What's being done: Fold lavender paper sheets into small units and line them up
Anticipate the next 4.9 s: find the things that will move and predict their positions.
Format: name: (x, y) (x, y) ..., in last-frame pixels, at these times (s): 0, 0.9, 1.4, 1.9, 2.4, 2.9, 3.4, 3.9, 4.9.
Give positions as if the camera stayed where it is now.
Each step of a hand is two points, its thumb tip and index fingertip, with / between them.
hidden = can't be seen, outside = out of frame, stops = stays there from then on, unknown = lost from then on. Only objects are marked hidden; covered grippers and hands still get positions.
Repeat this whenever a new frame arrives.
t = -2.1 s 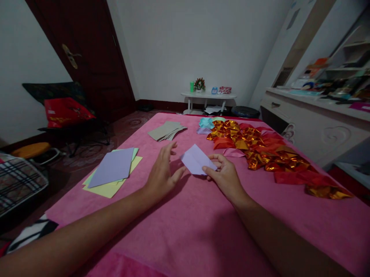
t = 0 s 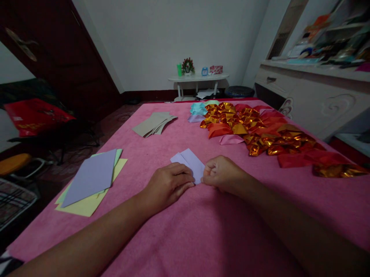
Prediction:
left hand: (192, 185)/(197, 183) (191, 176)/(189, 181) (191, 174)/(188, 179) (191, 175)/(187, 178) (190, 174)/(187, 178) (187, 173)/(195, 174) (194, 186)/(195, 185) (195, 189)/(197, 186) (195, 188)/(199, 184)
right hand: (205, 179)/(207, 183) (204, 180)/(207, 182) (204, 180)/(208, 182) (204, 179)/(206, 179) (205, 179)/(195, 181) (217, 171)/(206, 170) (205, 172)/(199, 174) (201, 171)/(197, 167) (202, 171)/(201, 174)

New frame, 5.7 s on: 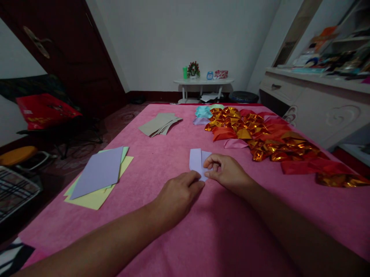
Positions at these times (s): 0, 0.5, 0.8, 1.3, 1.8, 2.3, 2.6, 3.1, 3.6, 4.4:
left hand: (200, 188)/(205, 186) (196, 177)/(202, 165) (197, 179)/(200, 178) (198, 177)/(199, 179) (199, 177)/(198, 177) (198, 174)/(196, 173) (197, 173)/(198, 174) (202, 179)/(203, 177) (201, 180)/(203, 182) (206, 179)/(202, 183)
right hand: (206, 173)/(205, 170) (208, 176)/(205, 172) (205, 176)/(206, 174) (204, 177)/(207, 178) (205, 177)/(206, 179) (205, 179)/(206, 179) (216, 184)/(206, 179) (211, 176)/(208, 178) (208, 173)/(207, 174) (205, 158)/(207, 151)

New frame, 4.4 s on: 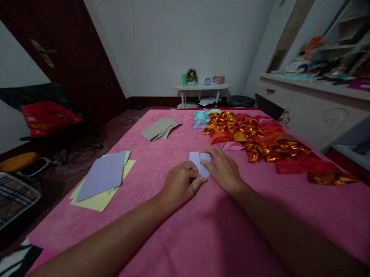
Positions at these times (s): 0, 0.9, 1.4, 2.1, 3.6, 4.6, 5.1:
folded lavender paper: (199, 162) (215, 148) (204, 162) (203, 183) (201, 181) (204, 178) (205, 180)
left hand: (205, 180)/(201, 184) (199, 161)/(197, 161) (189, 152)/(191, 163) (201, 165)/(197, 170) (198, 160)/(199, 168) (202, 165)/(202, 164) (200, 163)/(201, 159)
right hand: (204, 160)/(206, 153) (220, 155)/(222, 154) (206, 161)/(204, 155) (200, 167)/(203, 173) (200, 166)/(203, 161) (204, 164)/(206, 169) (207, 164)/(209, 171)

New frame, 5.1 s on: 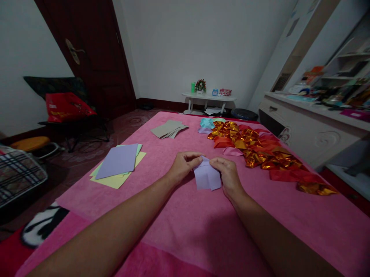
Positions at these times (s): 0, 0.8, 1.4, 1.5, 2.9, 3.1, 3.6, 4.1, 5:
folded lavender paper: (207, 175) (208, 178) (205, 176) (203, 175) (199, 180) (199, 181) (199, 181) (200, 177) (203, 173)
left hand: (205, 159)/(205, 157) (206, 164)/(207, 157) (203, 161)/(203, 157) (203, 161)/(204, 158) (203, 161)/(203, 163) (202, 161)/(203, 164) (204, 160)/(202, 165) (202, 157)/(201, 160) (205, 162)/(197, 154)
right hand: (210, 162)/(211, 168) (211, 162)/(212, 167) (207, 168)/(206, 164) (205, 168)/(207, 160) (203, 162)/(207, 165) (203, 163)/(207, 166) (203, 163)/(207, 166) (202, 165)/(208, 161) (207, 161)/(208, 168)

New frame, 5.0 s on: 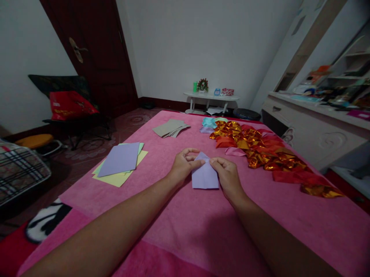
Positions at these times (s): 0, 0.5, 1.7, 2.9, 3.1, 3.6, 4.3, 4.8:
folded lavender paper: (205, 172) (204, 180) (199, 173) (200, 170) stops
left hand: (207, 162)/(199, 153) (212, 169)/(203, 158) (208, 165)/(211, 158) (187, 187)/(196, 183) (185, 184)/(197, 176) (183, 178)/(198, 180) (186, 183)/(197, 183) (188, 184)/(199, 180)
right hand: (210, 161)/(210, 168) (210, 161)/(211, 166) (206, 178)/(200, 177) (205, 182)/(205, 184) (206, 185)/(205, 186) (207, 187)/(205, 189) (206, 181)/(207, 184) (208, 181)/(208, 183)

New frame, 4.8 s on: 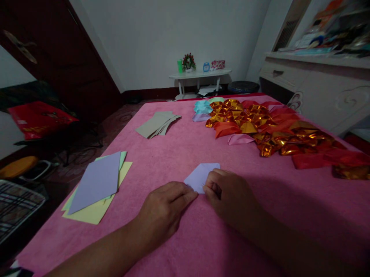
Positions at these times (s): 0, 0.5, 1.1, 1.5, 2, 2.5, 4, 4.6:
folded lavender paper: (201, 177) (201, 177) (201, 177) (202, 176) (191, 180) (190, 168) stops
left hand: (187, 202)/(201, 194) (191, 203)/(200, 195) (191, 203)/(199, 196) (181, 197)/(196, 193) (190, 214)/(198, 206) (193, 186)/(194, 184) (188, 179)/(187, 181) (191, 182)/(194, 183)
right hand: (212, 188)/(214, 193) (212, 188)/(214, 193) (210, 193)/(206, 198) (209, 192)/(206, 198) (213, 193)/(206, 198) (204, 173)/(197, 175) (201, 179)/(195, 175) (203, 174)/(200, 176)

